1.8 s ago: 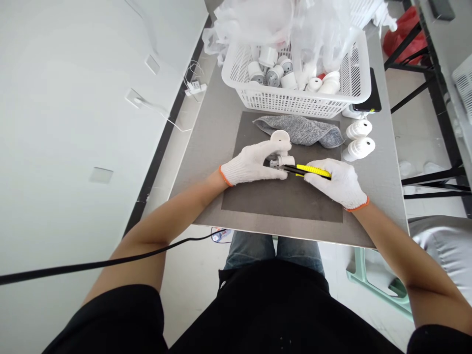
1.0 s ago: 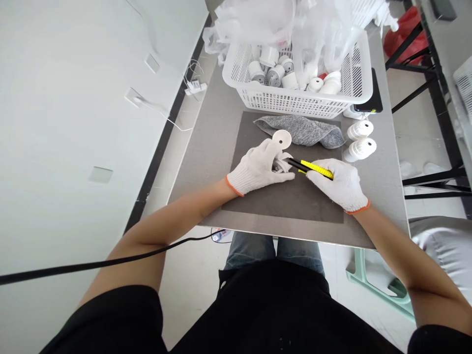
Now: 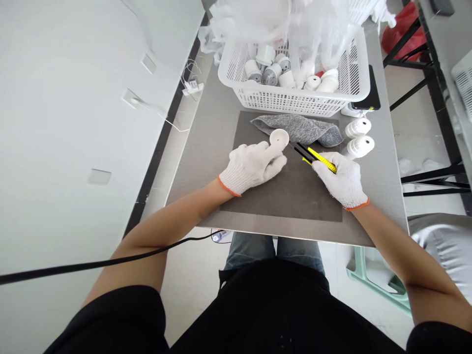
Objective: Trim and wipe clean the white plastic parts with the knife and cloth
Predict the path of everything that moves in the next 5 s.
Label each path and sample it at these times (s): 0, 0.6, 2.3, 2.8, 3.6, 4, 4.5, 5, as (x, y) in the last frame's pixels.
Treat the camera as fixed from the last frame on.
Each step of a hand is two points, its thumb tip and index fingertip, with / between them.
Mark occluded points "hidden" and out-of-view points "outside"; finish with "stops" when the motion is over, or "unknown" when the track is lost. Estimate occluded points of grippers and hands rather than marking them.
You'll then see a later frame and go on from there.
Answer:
yellow and black utility knife: (315, 158) (304, 167) (340, 170) stops
grey cloth: (299, 129) (299, 129) hidden (274, 183) (289, 182) (287, 180) (296, 184) (282, 185)
white cylindrical plastic part: (274, 163) (274, 162) (257, 124) hidden hidden (274, 187) (276, 192) hidden
left hand: (278, 159)/(278, 148) (281, 175)/(270, 159) (253, 98)/(268, 111) unknown
right hand: (312, 163)/(312, 159) (304, 173)/(300, 166) unknown

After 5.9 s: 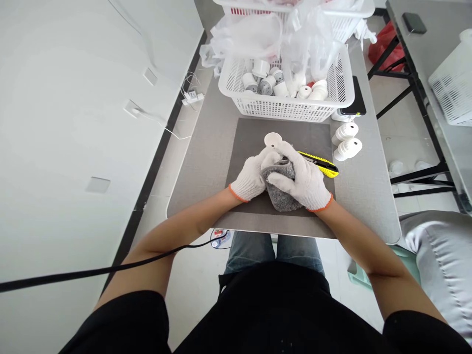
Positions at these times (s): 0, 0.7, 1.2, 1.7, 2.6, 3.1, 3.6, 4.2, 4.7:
grey cloth: (280, 187) (283, 184) (288, 182) (289, 193) (297, 205) (297, 201) (304, 214) (289, 202) (317, 228)
white cylindrical plastic part: hidden (275, 163) (278, 159) (282, 172) (284, 175) (284, 169) (286, 182) (285, 198) (285, 212)
right hand: (266, 174)/(272, 144) (266, 181)/(272, 139) (280, 160)/(280, 139) (278, 179)/(279, 171) (278, 181)/(282, 180) (283, 162)/(285, 161) (281, 189)/(286, 183) (282, 160)/(272, 146) (292, 242)/(290, 231)

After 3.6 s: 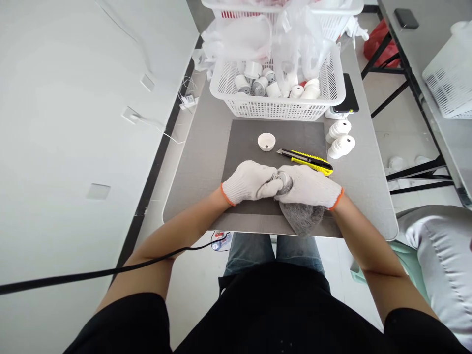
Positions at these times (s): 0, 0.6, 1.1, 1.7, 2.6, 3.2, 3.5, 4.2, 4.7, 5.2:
grey cloth: (300, 213) (285, 202) (311, 227) (296, 205) (294, 192) (292, 195) (293, 195) (288, 179) (287, 178) (298, 191)
white cylindrical plastic part: (281, 182) (280, 197) (280, 212) hidden hidden hidden hidden hidden hidden (284, 163)
left hand: (283, 182)/(266, 184) (271, 150)/(262, 173) (277, 208)/(269, 203) (279, 173)/(266, 180) (267, 148)/(262, 163) (266, 148)/(270, 153) unknown
right hand: (276, 189)/(281, 182) (276, 160)/(265, 146) (287, 241)/(284, 230) (271, 179)/(271, 174) (281, 152)/(274, 149) (274, 158)/(270, 151) (266, 173)/(265, 164) (283, 158)/(312, 120) (285, 166)/(275, 153) (285, 159)/(279, 156)

